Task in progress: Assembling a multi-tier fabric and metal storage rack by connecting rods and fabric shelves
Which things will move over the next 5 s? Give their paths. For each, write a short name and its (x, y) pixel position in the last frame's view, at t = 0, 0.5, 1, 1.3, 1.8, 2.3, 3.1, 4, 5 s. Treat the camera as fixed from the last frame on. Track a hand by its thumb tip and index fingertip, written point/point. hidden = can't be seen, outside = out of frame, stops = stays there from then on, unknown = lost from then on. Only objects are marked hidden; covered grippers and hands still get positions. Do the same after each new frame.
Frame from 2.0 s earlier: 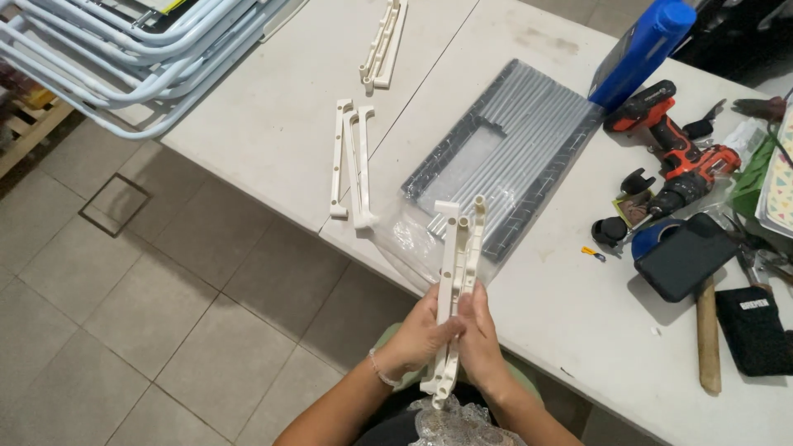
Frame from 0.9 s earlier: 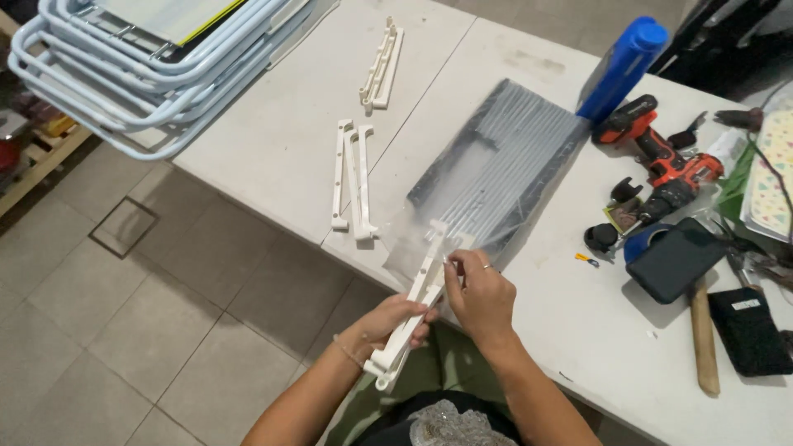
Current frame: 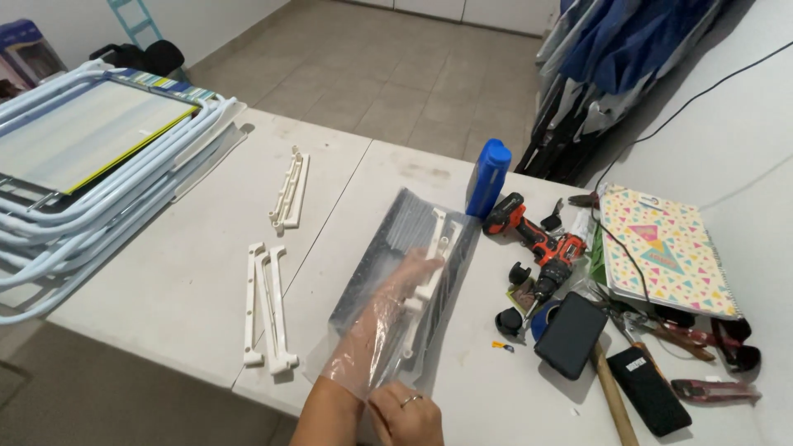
bunch of white plastic rack brackets: (432, 263) (442, 248) (449, 247) (444, 251) (440, 254) (433, 258) stops
bunch of white plastic rack brackets: (266, 310) (266, 310) (266, 310) (266, 310) (266, 310) (266, 310) (268, 291) (385, 397) (393, 403)
clear plastic bag of metal rods and black fabric shelves: (399, 291) (405, 279) (405, 281) (402, 283) (396, 288) (381, 291) (385, 306) stops
left hand: (442, 259)/(429, 256) (433, 273)/(429, 258) (451, 314)/(441, 281) (413, 318)/(433, 287) (421, 309)/(427, 304) (407, 309)/(421, 302) (282, 317)/(256, 296) (371, 434)/outside outside
right hand: (372, 398)/(375, 403) (377, 393)/(377, 395) (375, 393)/(373, 394) (372, 398)/(372, 400) (373, 400)/(374, 402) (371, 407)/(368, 406) outside/(421, 444) (387, 395)/(367, 406) (394, 394)/(388, 384)

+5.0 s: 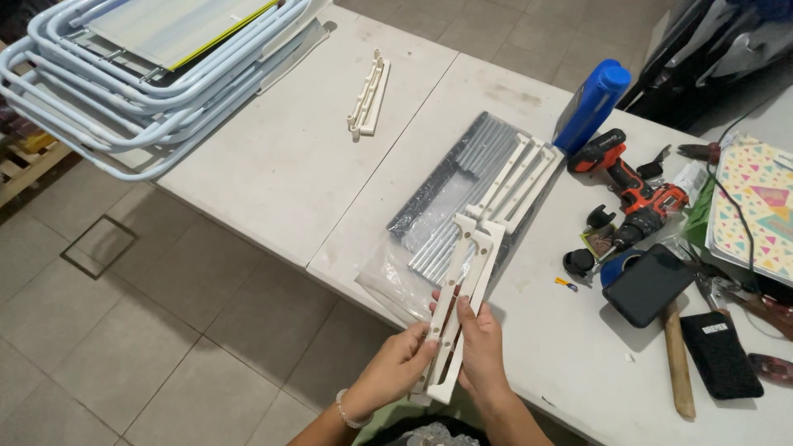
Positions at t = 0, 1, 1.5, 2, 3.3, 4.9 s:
bunch of white plastic rack brackets: (460, 306) (463, 292) (437, 281) (340, 371) (470, 178) (481, 169)
left hand: (436, 342)/(443, 340) (419, 360)/(412, 324) (381, 341)/(394, 324) (292, 416)/(302, 404) (447, 181)/(450, 191) (362, 92)/(348, 94)
right hand: (461, 299)/(455, 291) (442, 294)/(462, 276) (432, 313)/(430, 280) (416, 289)/(427, 291) (421, 293)/(429, 301) unknown

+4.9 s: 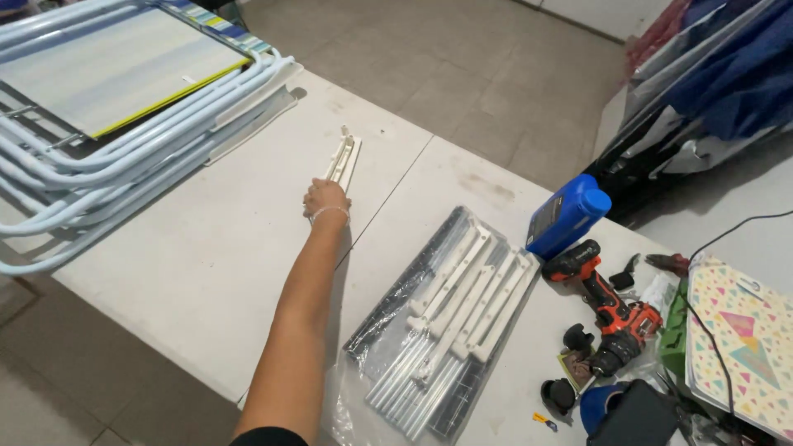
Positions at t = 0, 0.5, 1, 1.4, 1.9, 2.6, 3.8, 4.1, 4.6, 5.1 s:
bunch of white plastic rack brackets: (339, 171) (330, 208) outside outside outside outside outside outside (471, 361) (458, 330)
clear plastic bag of metal rods and black fabric shelves: (434, 337) (434, 337) (434, 337) (434, 337) (434, 337) (434, 337) (458, 342) (461, 349) (469, 351) (462, 342)
left hand: (331, 180)/(314, 179) (331, 237)/(319, 232) outside outside outside outside outside outside (486, 386)/(488, 386) (443, 347)/(443, 318)

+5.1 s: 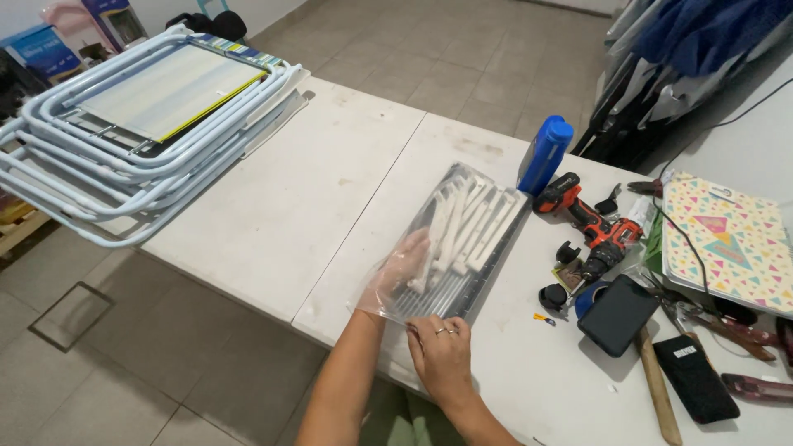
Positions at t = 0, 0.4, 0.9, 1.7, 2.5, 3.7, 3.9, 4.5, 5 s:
bunch of white plastic rack brackets: (440, 235) (439, 236) (447, 211) (448, 208) (447, 209) (443, 215) stops
left hand: (427, 242)/(429, 231) (436, 305)/(411, 280) (447, 243)/(431, 219) (471, 287)/(455, 243) (415, 247)/(420, 236) (434, 297)/(442, 281) (379, 335)/(393, 308) (345, 303)/(349, 307) (341, 316)/(349, 320)
right hand: (409, 330)/(409, 327) (408, 334)/(408, 325) (418, 336)/(414, 335) (417, 342)/(410, 334) (420, 340)/(415, 338) (427, 363)/(426, 352) (435, 374)/(434, 370) (451, 365)/(453, 363) (458, 386)/(458, 375)

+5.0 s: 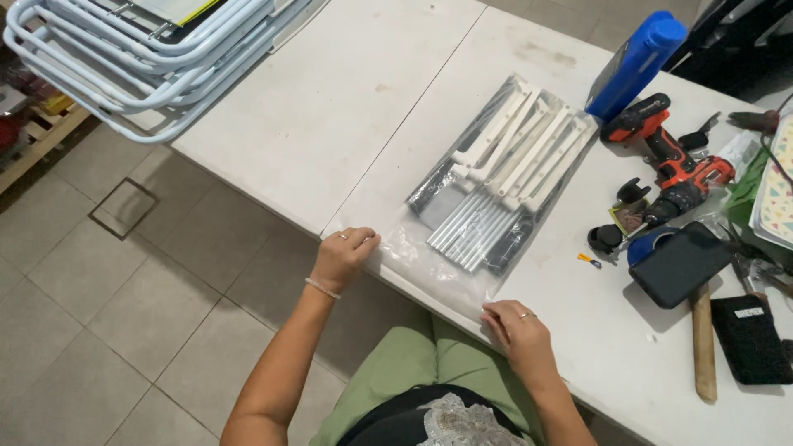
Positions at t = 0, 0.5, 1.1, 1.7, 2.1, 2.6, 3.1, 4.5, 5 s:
bunch of white plastic rack brackets: (549, 161) (549, 161) (549, 161) (549, 161) (549, 161) (544, 176) (543, 182) hidden hidden
bunch of white plastic rack brackets: (511, 139) (511, 139) (511, 139) (511, 139) (511, 139) (512, 163) (509, 173) hidden hidden
bunch of white plastic rack brackets: (494, 130) (494, 130) (494, 130) (494, 130) (494, 130) (494, 153) (488, 163) hidden hidden
clear plastic bag of metal rods and black fabric shelves: (488, 190) (490, 185) (492, 186) (494, 198) (495, 198) (503, 204) (500, 210) (427, 259) (145, 170)
left hand: (368, 234)/(376, 239) (471, 304)/(473, 300) (476, 300)/(470, 302) (390, 250)/(387, 259) (373, 236)/(392, 229) (406, 253)/(418, 252) (414, 264)/(407, 254) (380, 288)/(380, 271) (158, 147)/(146, 99)
right hand: (485, 317)/(486, 306) (485, 314)/(485, 308) (488, 320)/(483, 315) (508, 328)/(502, 321) (508, 319)/(511, 295) (528, 306)/(512, 300) (529, 309)/(531, 320) (446, 318)/(425, 287) unknown

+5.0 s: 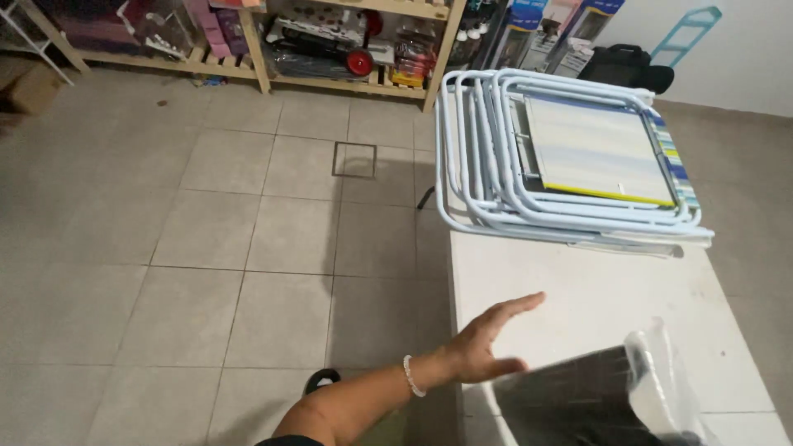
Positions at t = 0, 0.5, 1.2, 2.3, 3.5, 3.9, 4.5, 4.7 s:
clear plastic bag of metal rods and black fabric shelves: (501, 379) (433, 173) (310, 90) (330, 34) hidden hidden hidden hidden
left hand: (518, 367)/(531, 306) (286, 199)/(325, 221) (230, 86)/(223, 115) (294, 30)/(287, 30) outside outside (156, 45)/(136, 50) (116, 51)/(101, 59)

